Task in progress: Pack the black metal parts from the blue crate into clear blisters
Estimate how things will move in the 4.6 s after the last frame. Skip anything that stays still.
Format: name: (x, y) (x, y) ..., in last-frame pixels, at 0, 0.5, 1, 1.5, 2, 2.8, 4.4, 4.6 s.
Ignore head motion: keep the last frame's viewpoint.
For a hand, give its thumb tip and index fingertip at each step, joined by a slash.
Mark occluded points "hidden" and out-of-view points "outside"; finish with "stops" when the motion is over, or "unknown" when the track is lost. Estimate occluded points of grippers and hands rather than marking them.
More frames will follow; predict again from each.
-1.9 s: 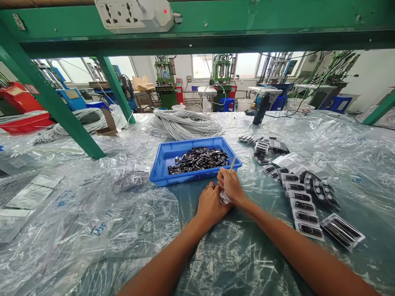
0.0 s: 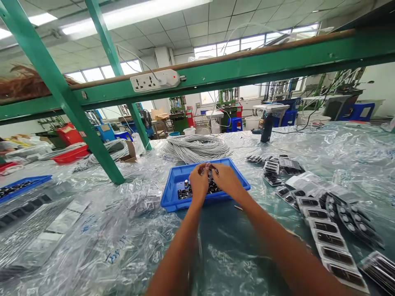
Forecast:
clear blister pack with white card: (209, 170) (205, 176) (205, 175) (205, 172) (206, 168) (133, 174) hidden hidden
left hand: (208, 167)/(209, 165) (203, 171)/(204, 169) (207, 170)/(206, 166) (202, 168)/(201, 164) (204, 167)/(203, 165) (139, 174)/(131, 169) (252, 246)/(242, 220) (255, 248)/(237, 223)
right hand: (212, 169)/(207, 169) (217, 174)/(211, 172) (204, 172)/(204, 174) (207, 175)/(203, 168) (206, 174)/(204, 170) (227, 182)/(226, 188) unknown

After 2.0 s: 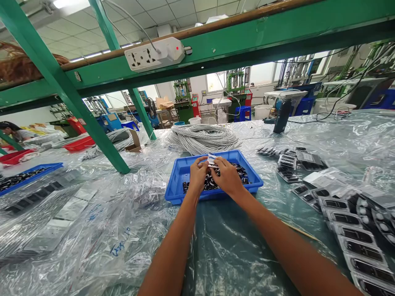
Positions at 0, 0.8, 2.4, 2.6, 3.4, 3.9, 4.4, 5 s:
thin wooden stick: (296, 230) (296, 230) hidden hidden (265, 196) (275, 196) (254, 202) (257, 203)
clear blister pack with white card: (212, 161) (134, 165) hidden hidden hidden hidden hidden hidden
left hand: (210, 160)/(209, 158) (141, 165)/(132, 160) (262, 246)/(250, 218) (265, 249)/(245, 220) (258, 236)/(247, 215) (253, 242)/(247, 217) (257, 238)/(247, 223) (257, 240)/(246, 221)
right hand: (213, 167)/(210, 163) (235, 177)/(235, 183) unknown

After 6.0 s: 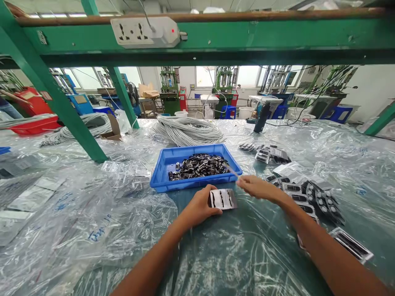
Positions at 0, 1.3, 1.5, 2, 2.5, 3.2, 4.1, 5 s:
thin wooden stick: (235, 173) (245, 184) stops
clear blister pack with white card: (222, 199) (186, 169) (189, 175) (198, 185) (184, 176) (186, 175) (185, 166) (188, 175)
left hand: (224, 215)/(220, 195) (180, 168)/(179, 164) (185, 169)/(187, 169) (189, 176)/(187, 182) (181, 169)/(181, 176) (186, 170)/(185, 174) (177, 167)/(175, 170) (186, 170)/(185, 169)
right hand: (233, 184)/(245, 188) (184, 173)/(186, 160) (191, 173)/(191, 170) (196, 183)/(192, 180) (181, 176)/(181, 175) (189, 175)/(187, 181) (189, 169)/(185, 160) (189, 169)/(186, 171)

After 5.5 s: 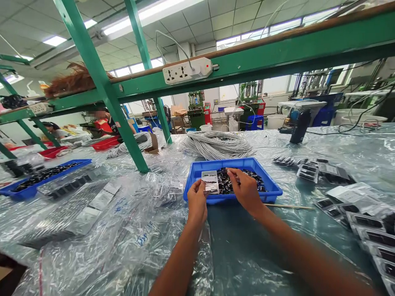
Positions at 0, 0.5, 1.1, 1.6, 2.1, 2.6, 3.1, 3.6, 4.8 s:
thin wooden stick: (288, 206) (288, 206) (288, 206) (288, 206) (274, 203) (285, 204) (302, 205) (301, 198) (297, 203)
clear blister pack with white card: (210, 182) (214, 184) (209, 187) (186, 177) hidden hidden hidden hidden hidden
clear blister pack with white card: hidden hidden hidden hidden hidden hidden (287, 226) (276, 231) (272, 233)
left hand: (205, 179)/(203, 180) (210, 179)/(210, 179) (202, 176)/(202, 178) (183, 176)/(182, 171) (174, 177)/(170, 167) (189, 177)/(188, 170) (284, 259)/(265, 215) (286, 247)/(271, 224) (282, 242)/(270, 228)
right hand: (230, 174)/(225, 171) (222, 185)/(212, 177) (222, 178)/(218, 176) (220, 181)/(217, 174) (291, 206)/(282, 209) (304, 174)/(304, 171) (294, 202)/(299, 206) (273, 191)/(282, 212) (269, 198)/(281, 218)

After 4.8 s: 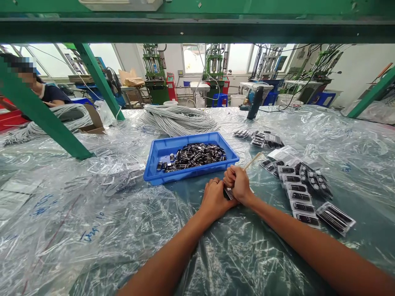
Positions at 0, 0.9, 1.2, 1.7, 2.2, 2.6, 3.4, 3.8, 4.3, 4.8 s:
thin wooden stick: (248, 166) (249, 166) (248, 165) (250, 164) (243, 171) (226, 187) stops
clear blister pack with white card: (229, 194) (228, 193) (230, 195) (230, 195) (227, 189) (202, 152) (190, 157) (194, 157) (185, 149) (188, 143)
left hand: (236, 199)/(228, 190) (237, 199)/(230, 192) (236, 201)/(229, 192) (233, 202)/(229, 189) (228, 205)/(225, 183) (202, 144)/(201, 144) (187, 150)/(188, 150) (183, 148)/(185, 151) (182, 151)/(184, 151) (188, 140)/(189, 143)
right hand: (228, 166)/(236, 181) (229, 164)/(237, 179) (231, 170)/(243, 182) (233, 163)/(240, 176) (239, 180)/(252, 182) (210, 150)/(202, 145) (195, 151)/(192, 153) (200, 145)/(200, 147) (203, 144)/(202, 144) (190, 147)/(185, 139)

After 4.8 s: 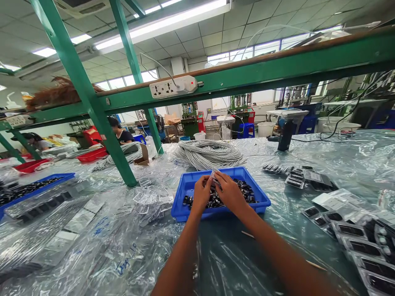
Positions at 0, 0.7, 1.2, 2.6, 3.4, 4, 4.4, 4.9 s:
thin wooden stick: (250, 235) (250, 235) (250, 235) hidden hidden (306, 215) (279, 216) (275, 222)
bunch of blister packs: (358, 243) (358, 243) (358, 243) (394, 291) (258, 225) (303, 242) stops
left hand: (214, 177)/(215, 178) (209, 180)/(211, 185) (214, 180)/(216, 177) (195, 160)/(193, 159) (267, 252)/(249, 211) (249, 262)/(252, 237) (268, 265)/(258, 244) (266, 262)/(260, 248)
right hand: (216, 182)/(211, 174) (223, 182)/(217, 182) (215, 185)/(210, 179) (324, 237)/(335, 230) (263, 229)/(258, 211) (289, 202)/(288, 211) (262, 197)/(266, 225) (252, 216)/(269, 240)

